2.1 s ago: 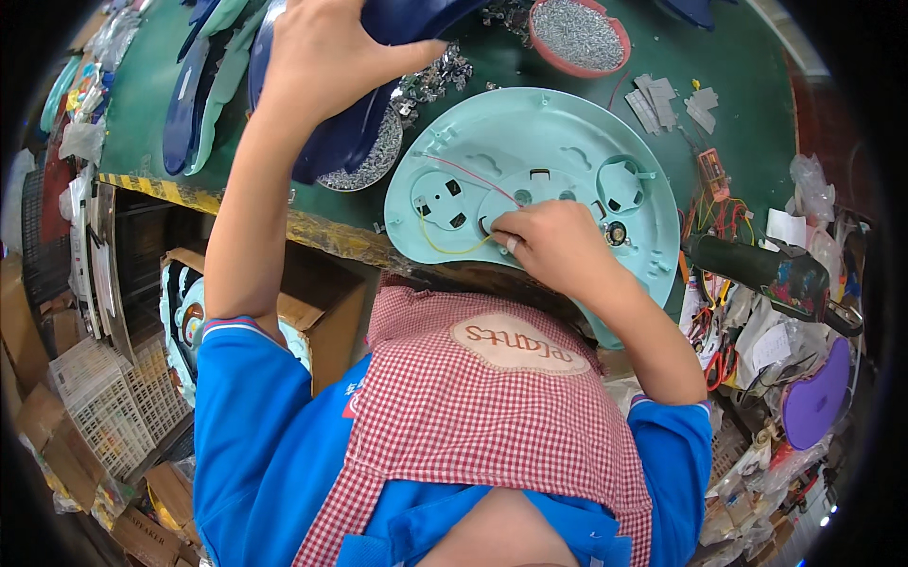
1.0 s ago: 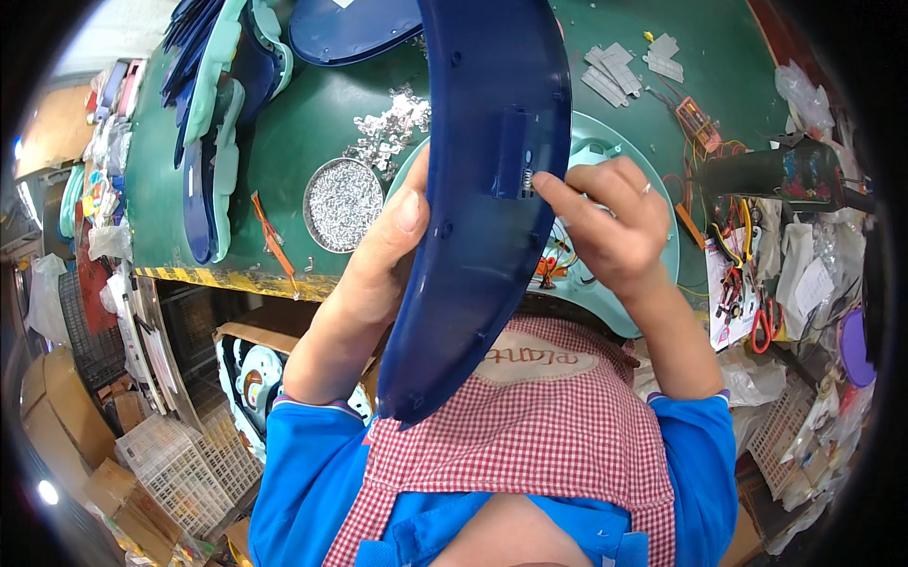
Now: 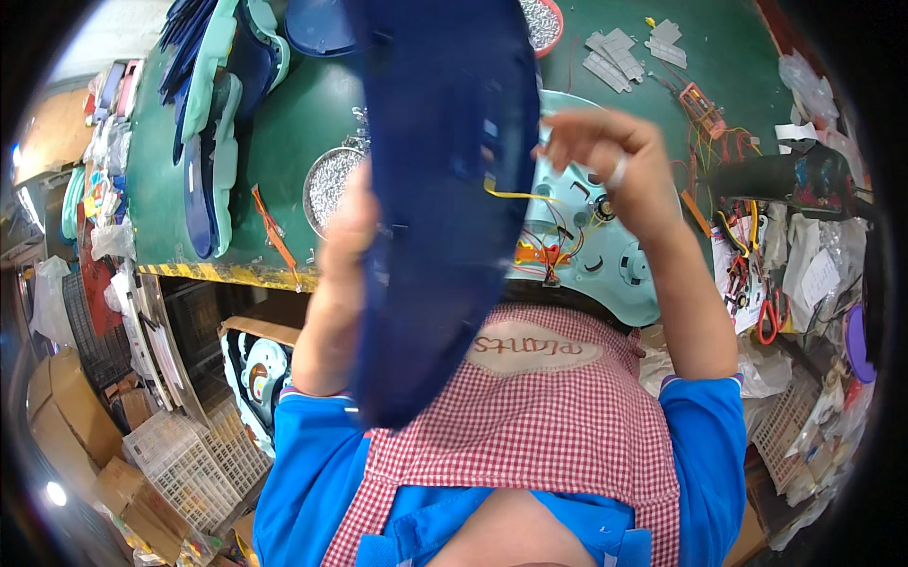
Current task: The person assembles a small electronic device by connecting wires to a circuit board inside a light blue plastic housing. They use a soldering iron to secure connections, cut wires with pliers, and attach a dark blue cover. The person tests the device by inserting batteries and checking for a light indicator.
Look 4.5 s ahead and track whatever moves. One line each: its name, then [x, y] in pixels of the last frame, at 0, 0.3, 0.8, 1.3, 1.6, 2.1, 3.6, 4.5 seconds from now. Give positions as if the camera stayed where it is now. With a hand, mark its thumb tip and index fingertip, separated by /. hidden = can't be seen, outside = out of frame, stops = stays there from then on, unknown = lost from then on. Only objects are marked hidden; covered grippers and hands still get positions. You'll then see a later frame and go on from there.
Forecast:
dark blue plastic cover: [443, 191] [400, 191] [468, 187] [472, 187] [480, 186] [474, 185] [520, 127] [520, 127]
light blue plastic housing: [575, 213] [575, 213] [575, 213] [575, 213] [575, 213] [575, 213] [531, 233] [516, 235]
pink battery holder: [702, 109] [702, 109] [702, 109] [702, 109] [702, 109] [702, 109] [707, 68] [582, 103]
orange circuit board with wires and speaker: [539, 255] [532, 252] [554, 256] [561, 257] [563, 252] [560, 255] [538, 251] [538, 251]
left hand: [311, 197]/[441, 111] [395, 252]/[376, 77] [379, 152]/[469, 143] [371, 152]/[470, 148] [367, 171]/[472, 154] [334, 209]/[430, 125] [500, 243]/[532, 260] [498, 242]/[530, 262]
right hand: [561, 155]/[540, 150] [466, 185]/[473, 182] [553, 179]/[547, 163] [554, 187]/[552, 182] [546, 195]/[542, 189] [539, 214]/[531, 202] [713, 60]/[715, 40] [581, 89]/[582, 87]

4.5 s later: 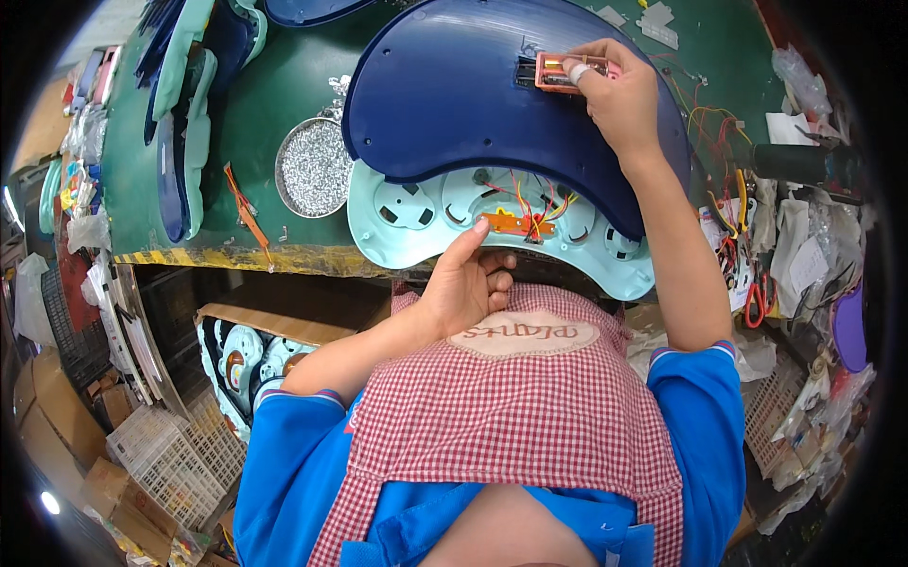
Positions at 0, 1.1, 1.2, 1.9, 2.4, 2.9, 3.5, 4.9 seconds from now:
dark blue plastic cover: [504, 96] [504, 96] [504, 96] [504, 96] [504, 96] [504, 96] [504, 96] [618, 81]
light blue plastic housing: [499, 206] [497, 203] [496, 204] [495, 205] [496, 203] [491, 206] [489, 206] [590, 163]
left hand: [479, 214]/[512, 236] [481, 210]/[513, 235] [481, 210]/[513, 233] [484, 208]/[515, 230] [482, 209]/[514, 230] [482, 212]/[515, 236] [479, 212]/[515, 233] [519, 125]/[575, 33]
right hand: [569, 60]/[570, 58] [568, 59]/[568, 57] [568, 59]/[569, 58] [569, 58]/[573, 57] [590, 48]/[588, 44] [597, 62]/[599, 63] [591, 60]/[591, 64] [757, 68]/[740, 53]

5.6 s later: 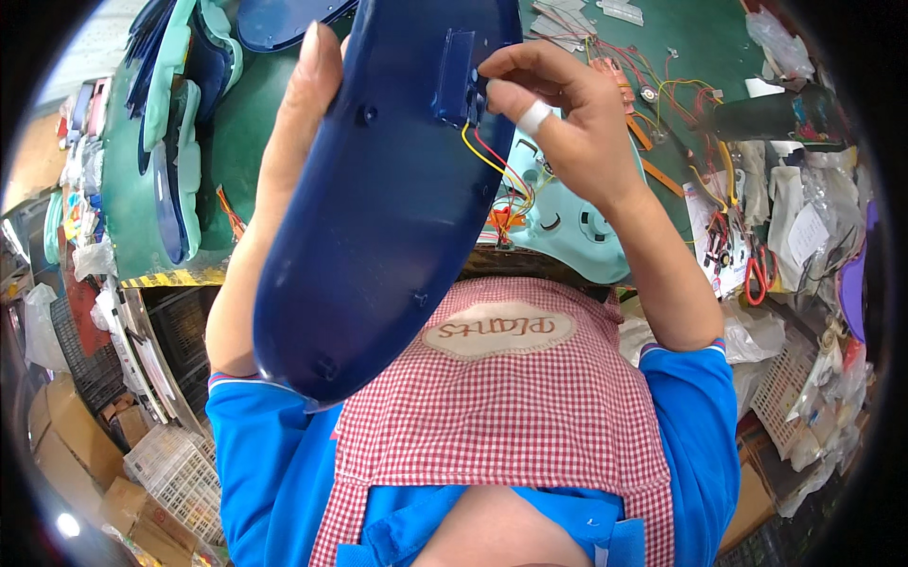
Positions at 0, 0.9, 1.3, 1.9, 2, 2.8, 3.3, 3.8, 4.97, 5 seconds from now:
dark blue plastic cover: [404, 170] [418, 164] [411, 163] [420, 160] [423, 159] [423, 150] [424, 150] [424, 159] [284, 83] [284, 83]
black electric screwdriver: [773, 115] [773, 115] [773, 115] [773, 115] [773, 115] [773, 115] [773, 115] [773, 115] [777, 133] [775, 132]
orange circuit board with wires and speaker: [505, 215] [506, 214] [506, 215] [512, 217] [512, 217] [498, 124] [525, 124] [505, 117] [485, 219] [485, 219]
left hand: [359, 54]/[418, 6] [306, 143]/[443, 101] [286, 143]/[428, 112] [294, 148]/[442, 118] [309, 150]/[441, 117] [297, 132]/[410, 108] [287, 136]/[395, 108] [308, 139]/[421, 121] [396, 125]/[404, 77] [408, 140]/[418, 95]
right hand: [499, 91]/[489, 67] [491, 148]/[484, 133] [479, 162]/[483, 139] [498, 159]/[504, 149] [484, 152]/[492, 142] [506, 129]/[503, 140] [507, 130]/[516, 124] [490, 113]/[507, 128] [817, 182]/[790, 103] [821, 180]/[791, 103]

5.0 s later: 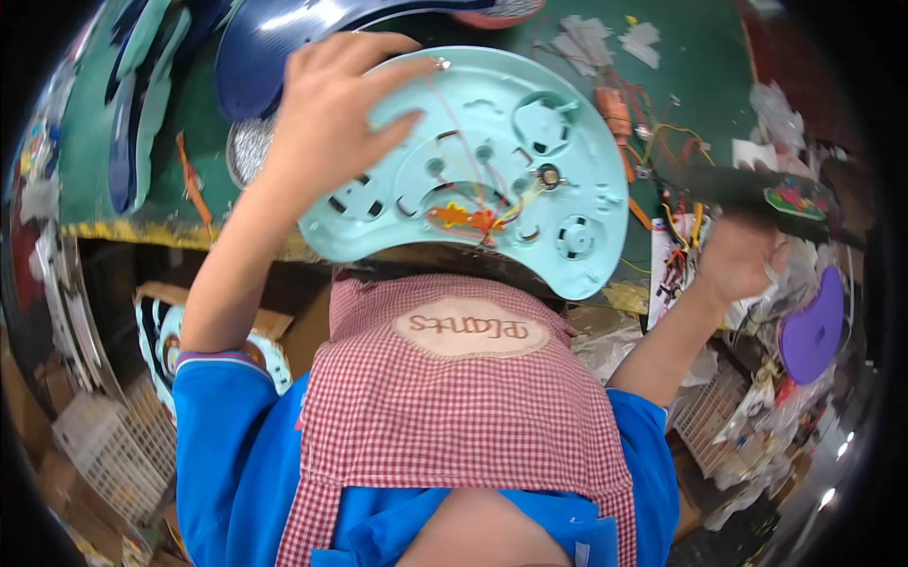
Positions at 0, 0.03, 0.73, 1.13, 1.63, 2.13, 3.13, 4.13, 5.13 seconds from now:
black electric screwdriver: [759, 194] [757, 192] [732, 220] [718, 267] [560, 273] [556, 269] [551, 264] [430, 237] [439, 242]
orange circuit board with wires and speaker: [467, 218] [467, 218] [489, 227] [467, 219] [468, 219] [467, 218] [466, 218] [457, 205] [455, 206]
left hand: [393, 104]/[418, 57] [401, 123]/[427, 79] [460, 208]/[483, 201] [466, 152]/[468, 143] [474, 150]/[474, 140] [473, 148]/[475, 139] [474, 152]/[475, 142] [477, 156]/[480, 142] [478, 156]/[485, 142]
right hand: [785, 241]/[774, 169] [789, 240]/[775, 169] [770, 252]/[751, 174] [789, 361]/[765, 193] [646, 380]/[627, 189] [638, 371]/[626, 183] [642, 374]/[625, 172] [575, 357]/[492, 133] [581, 367]/[508, 132]

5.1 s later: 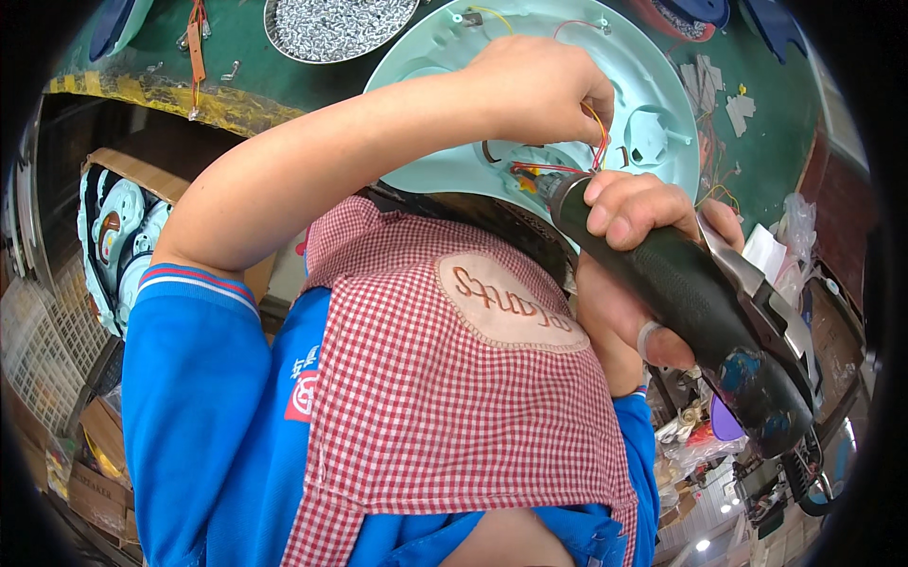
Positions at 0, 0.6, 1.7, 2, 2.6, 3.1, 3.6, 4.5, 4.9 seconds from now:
black electric screwdriver: [688, 298] [738, 325] [758, 304] [762, 364] [786, 303] [786, 303] [786, 303] [786, 303] [806, 282]
orange circuit board with wires and speaker: [536, 170] [626, 179] [561, 205] [559, 204] [550, 201] [574, 178] [661, 206] hidden hidden
orange circuit board with red and yellow wires: [196, 50] [196, 50] [196, 50] [196, 50] [196, 50] [196, 50] [196, 50] outside hidden
left hand: [589, 137]/[596, 124] [579, 197]/[599, 184] [620, 192]/[631, 182] [634, 192]/[644, 183] [539, 113]/[560, 106] [574, 133]/[562, 122] [554, 118]/[598, 66] unknown
right hand: [672, 419]/[735, 202] [732, 447]/[802, 299] [748, 389]/[794, 264] [755, 412]/[785, 322] [730, 291]/[754, 282] [633, 134]/[611, 129] [750, 205]/[734, 214] [772, 355]/[790, 343] [803, 320]/[814, 245]

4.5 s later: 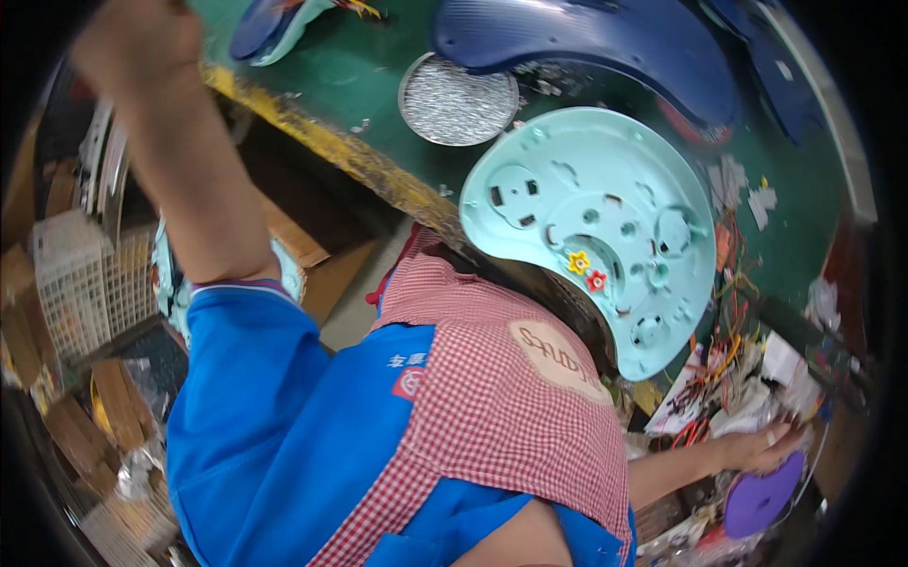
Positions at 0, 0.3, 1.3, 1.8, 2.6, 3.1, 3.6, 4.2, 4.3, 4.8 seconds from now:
black electric screwdriver: [794, 333] [798, 324] [750, 379] [736, 350] [742, 376] [746, 386] [741, 404] [710, 404] [708, 398] [725, 409]
orange circuit board with red and yellow wires: [495, 61] [658, 75] [618, 196] [618, 220] [545, 104] [609, 185] [616, 296] stops
right hand: [788, 425]/[807, 413] [811, 375]/[824, 306] [756, 389]/[781, 316] [720, 365]/[760, 261] [739, 414]/[786, 313] [745, 423]/[792, 333] [737, 428]/[786, 349] [689, 396]/[731, 316] [681, 390]/[726, 313] [712, 414]/[755, 334]

